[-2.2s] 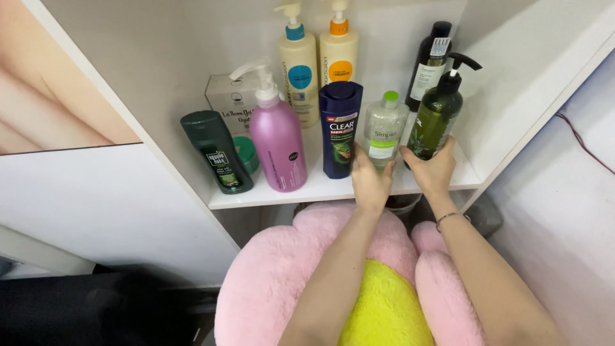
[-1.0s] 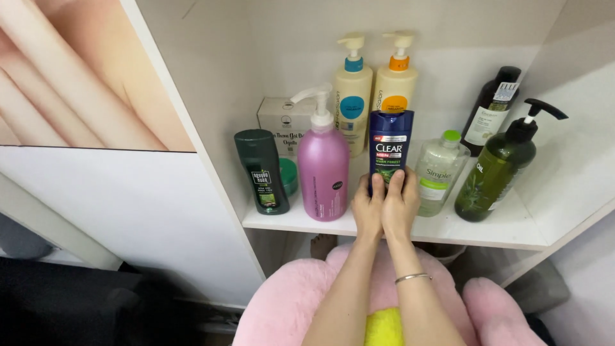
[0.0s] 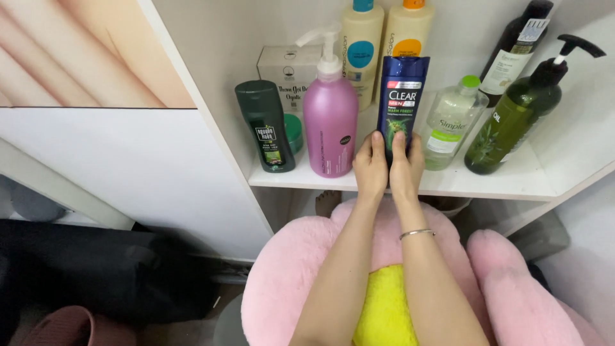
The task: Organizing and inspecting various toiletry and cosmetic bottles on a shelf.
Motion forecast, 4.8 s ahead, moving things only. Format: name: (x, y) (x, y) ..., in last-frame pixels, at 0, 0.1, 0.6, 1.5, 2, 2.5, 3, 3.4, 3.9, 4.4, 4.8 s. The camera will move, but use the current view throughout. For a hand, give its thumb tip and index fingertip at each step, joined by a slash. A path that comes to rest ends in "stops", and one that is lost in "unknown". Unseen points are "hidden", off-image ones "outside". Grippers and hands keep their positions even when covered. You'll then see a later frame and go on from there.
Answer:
dark blue Clear Men shampoo bottle: (401, 104) (402, 104) (403, 110) (405, 131) (410, 122) (412, 110) (432, 100) (441, 112) (433, 126) (428, 131) (422, 132)
left hand: (378, 132)/(385, 129) (378, 133)/(385, 130) (375, 139)/(382, 134) (388, 146)/(387, 138) (381, 140)/(394, 129) (399, 146)/(384, 117) (425, 138)/(400, 96) (433, 149)/(416, 109) (438, 101)/(415, 54) (428, 118)/(402, 67) (417, 116)/(402, 83)
right hand: (403, 137)/(401, 140) (403, 137)/(402, 139) (392, 133)/(395, 133) (399, 151)/(405, 140) (408, 154)/(424, 135) (401, 156)/(431, 123) (465, 138)/(426, 141) (489, 153)/(424, 151) (482, 157)/(397, 162) (476, 156)/(401, 174) (467, 154)/(400, 176)

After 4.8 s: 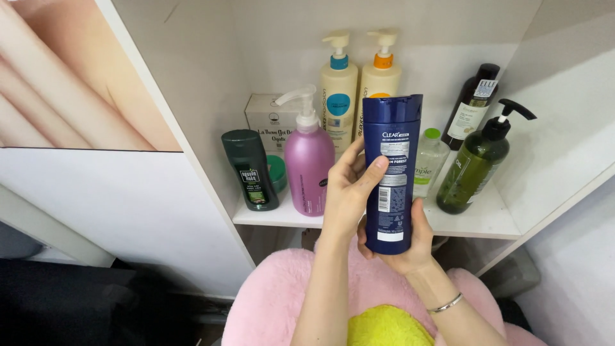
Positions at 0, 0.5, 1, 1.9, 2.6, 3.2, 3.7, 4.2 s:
left hand: (384, 163)/(371, 132) (376, 156)/(370, 140) (383, 161)/(372, 141) (374, 167)/(372, 142) (372, 166)/(370, 142) (375, 176)/(373, 139) (383, 186)/(377, 139) (385, 189)/(377, 138)
right hand: (433, 195)/(374, 214) (416, 197)/(375, 197) (414, 201)/(376, 193) (437, 193)/(374, 202) (438, 192)/(374, 204) (439, 189)/(373, 200) (438, 190)/(376, 190) (440, 191)/(371, 196)

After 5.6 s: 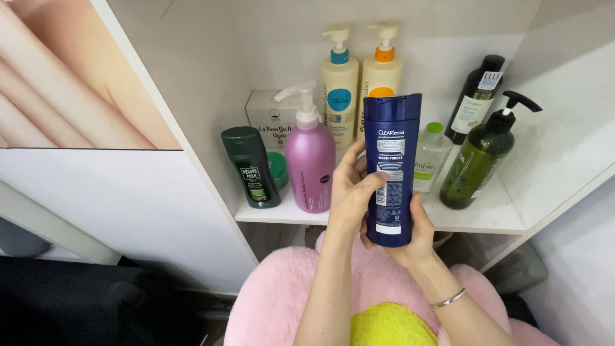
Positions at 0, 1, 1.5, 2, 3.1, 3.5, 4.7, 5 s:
dark blue Clear Men shampoo bottle: (391, 170) (395, 156) (373, 148) (390, 155) (382, 159) stops
left hand: (384, 179)/(374, 137) (400, 172)/(373, 130) (347, 156)/(383, 138) (359, 169)/(377, 156) (355, 168)/(394, 152) (353, 168)/(392, 153) (353, 173)/(385, 155) (355, 161)/(391, 155)
right hand: (425, 187)/(378, 188) (414, 193)/(392, 179) (373, 241)/(377, 188) (388, 225)/(390, 174) (385, 245)/(371, 218) (387, 244)/(374, 223) (387, 222)/(391, 189) (390, 220)/(388, 187)

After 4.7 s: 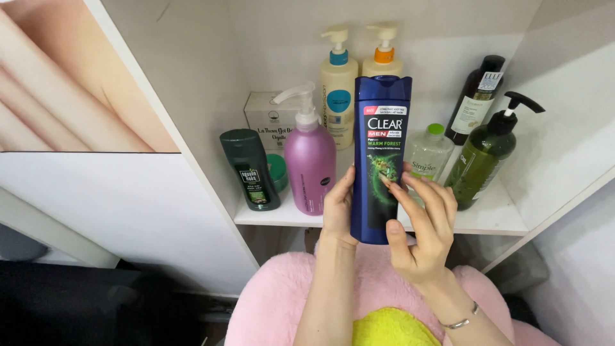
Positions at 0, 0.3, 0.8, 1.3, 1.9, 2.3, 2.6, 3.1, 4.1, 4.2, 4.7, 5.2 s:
dark blue Clear Men shampoo bottle: (379, 160) (381, 157) (377, 154) (371, 149) (373, 144) (387, 136) (400, 137) (407, 141) (417, 153) (415, 153) (402, 162) (380, 170)
left hand: (354, 170)/(386, 153) (356, 158)/(391, 153) (348, 152)/(391, 153) (339, 149)/(386, 141) (361, 158)/(350, 131) (385, 160)/(360, 117) (392, 171)/(368, 123) (392, 177)/(374, 129) (402, 183)/(386, 133) (402, 183)/(385, 132) (389, 176)/(377, 136) (367, 162)/(358, 137)
right hand: (388, 218)/(392, 186) (391, 216)/(389, 184) (385, 218)/(383, 185) (377, 215)/(395, 180) (366, 206)/(399, 166) (412, 192)/(397, 168) (432, 185)/(393, 182) (433, 186)/(391, 190) (443, 177)/(400, 182) (441, 177)/(400, 182) (432, 192)/(396, 184) (403, 202)/(386, 191)

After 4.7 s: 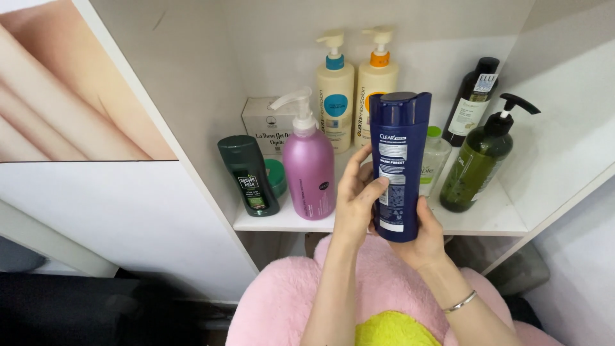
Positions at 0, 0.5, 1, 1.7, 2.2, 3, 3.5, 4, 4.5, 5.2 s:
dark blue Clear Men shampoo bottle: (399, 166) (377, 175) (369, 180) (370, 180) (389, 173) (416, 177) (386, 157) (401, 154) (391, 156) (387, 158)
left hand: (386, 182)/(373, 142) (363, 168)/(354, 143) (349, 169)/(338, 140) (351, 169)/(338, 139) (373, 179)/(355, 138) (419, 224)/(414, 178) (389, 190)/(386, 160) (373, 177)/(373, 151) (378, 176)/(378, 157) (366, 174)/(373, 163)
right hand: (430, 196)/(393, 188) (400, 206)/(383, 196) (389, 211)/(384, 200) (391, 207)/(384, 201) (420, 188)/(384, 195) (444, 192)/(389, 202) (432, 197)/(374, 213) (414, 209)/(385, 204) (380, 212)/(399, 191) (376, 213)/(392, 194)

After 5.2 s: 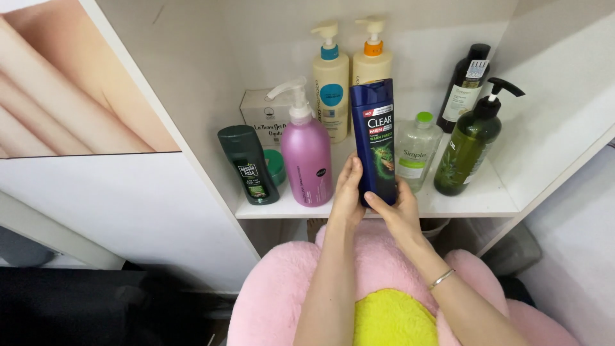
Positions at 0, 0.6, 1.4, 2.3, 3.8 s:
dark blue Clear Men shampoo bottle: (376, 142) (364, 135) (366, 140) (384, 154) (370, 152)
left hand: (356, 157)/(363, 147) (343, 157)/(358, 156) (357, 159)/(358, 147) (369, 162)/(372, 149) (381, 181)/(366, 146)
right hand: (366, 194)/(382, 177) (351, 189)/(380, 168) (359, 183)/(376, 174) (416, 171)/(368, 179) (415, 180)/(367, 186)

